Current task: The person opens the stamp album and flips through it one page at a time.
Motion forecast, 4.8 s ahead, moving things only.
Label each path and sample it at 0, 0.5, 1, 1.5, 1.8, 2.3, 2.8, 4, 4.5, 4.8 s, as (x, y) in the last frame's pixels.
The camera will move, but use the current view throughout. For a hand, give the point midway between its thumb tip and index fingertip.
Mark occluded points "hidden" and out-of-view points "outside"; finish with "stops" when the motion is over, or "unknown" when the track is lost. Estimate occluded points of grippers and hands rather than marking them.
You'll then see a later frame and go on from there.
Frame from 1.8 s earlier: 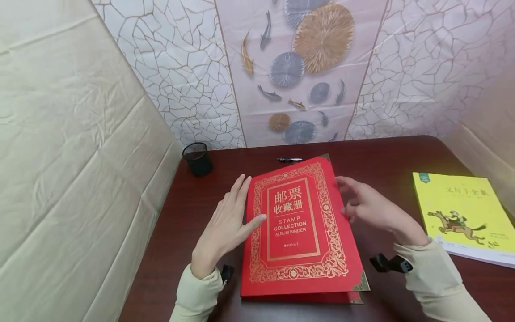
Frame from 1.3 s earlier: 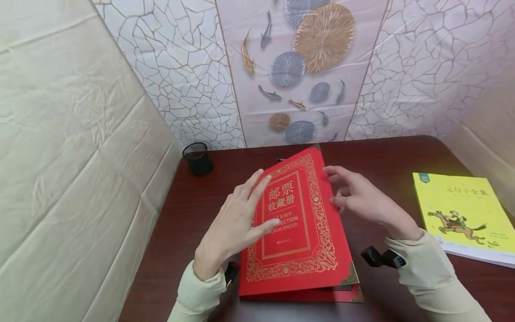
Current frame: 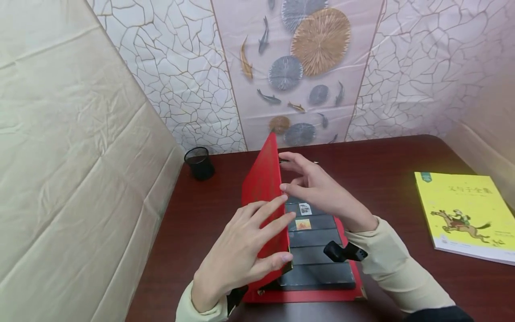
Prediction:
red stamp album binder: (291, 233) (294, 235) (291, 241) (285, 240) (278, 239) (269, 237) (260, 237) (251, 241) stops
left hand: (298, 234) (289, 236) (269, 234) (249, 230) (238, 229) (213, 232) (194, 237) (156, 244) (148, 251) (148, 255)
right hand: (283, 173) (282, 171) (298, 174) (306, 189) (311, 194) (316, 199) (317, 204) (318, 208) stops

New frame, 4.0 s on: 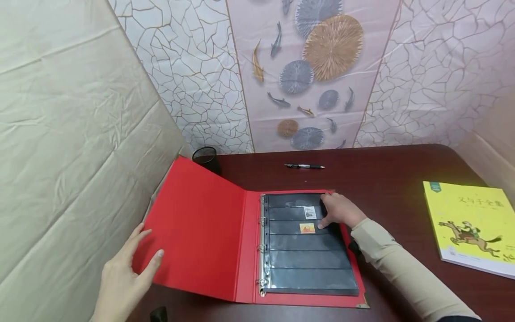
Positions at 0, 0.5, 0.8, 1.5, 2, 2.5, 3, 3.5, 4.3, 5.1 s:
left hand: (164, 239) (156, 246) (155, 249) (166, 263) (174, 273) (177, 279) stops
right hand: (323, 212) (323, 213) (323, 212) (323, 214) (324, 213) (323, 214) (323, 210) (329, 208) (340, 218) (343, 215)

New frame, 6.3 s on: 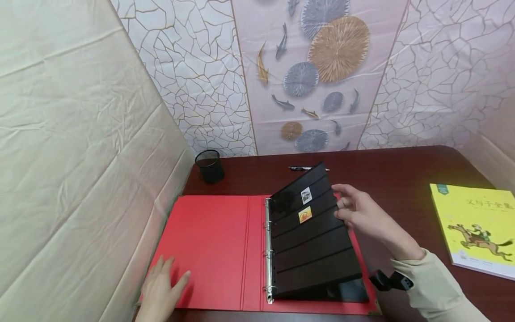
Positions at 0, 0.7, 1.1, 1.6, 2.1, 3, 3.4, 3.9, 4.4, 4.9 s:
left hand: (187, 262) (211, 232) (230, 221) (253, 221) (284, 242) (278, 245) (274, 246) (256, 244) (237, 243) (219, 245)
right hand: (336, 198) (321, 189) (308, 185) (291, 181) (272, 179) (253, 184) (252, 186) (282, 183) (310, 194) (319, 206)

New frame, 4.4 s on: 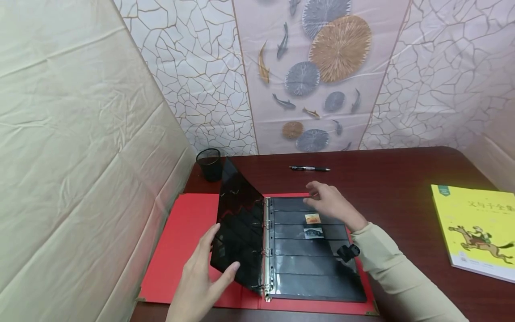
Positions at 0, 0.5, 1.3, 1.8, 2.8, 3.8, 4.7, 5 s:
left hand: (235, 242) (218, 243) (205, 248) (203, 252) (206, 271) (206, 273) (207, 269) (208, 267)
right hand: (309, 194) (319, 206) (328, 213) (328, 215) (327, 218) (326, 211) (342, 215) (340, 212)

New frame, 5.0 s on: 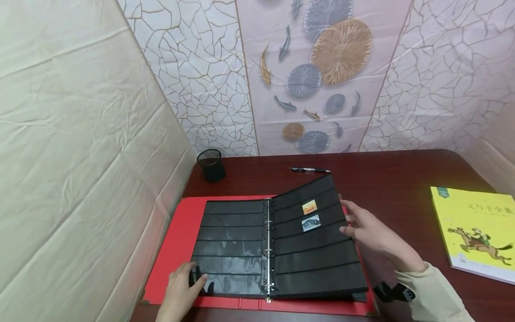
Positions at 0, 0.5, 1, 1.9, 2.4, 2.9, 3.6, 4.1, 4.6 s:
left hand: (209, 269) (206, 264) (212, 248) (239, 222) (261, 218) (268, 219) (268, 223) (264, 230) (252, 231)
right hand: (342, 213) (331, 204) (323, 195) (292, 186) (280, 184) (270, 185) (261, 188) (290, 185) (313, 198)

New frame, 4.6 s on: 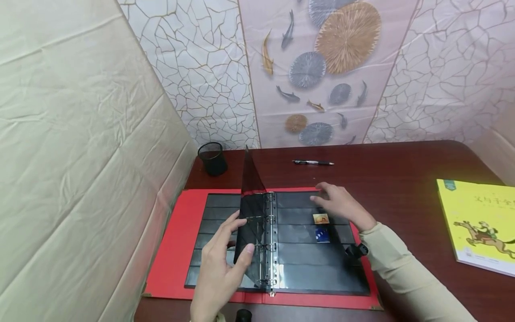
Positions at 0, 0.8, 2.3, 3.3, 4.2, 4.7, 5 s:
left hand: (255, 229) (237, 231) (201, 240) (203, 253) (215, 265) stops
right hand: (317, 192) (326, 203) (331, 208) (330, 209) (335, 196) (348, 209) (352, 213)

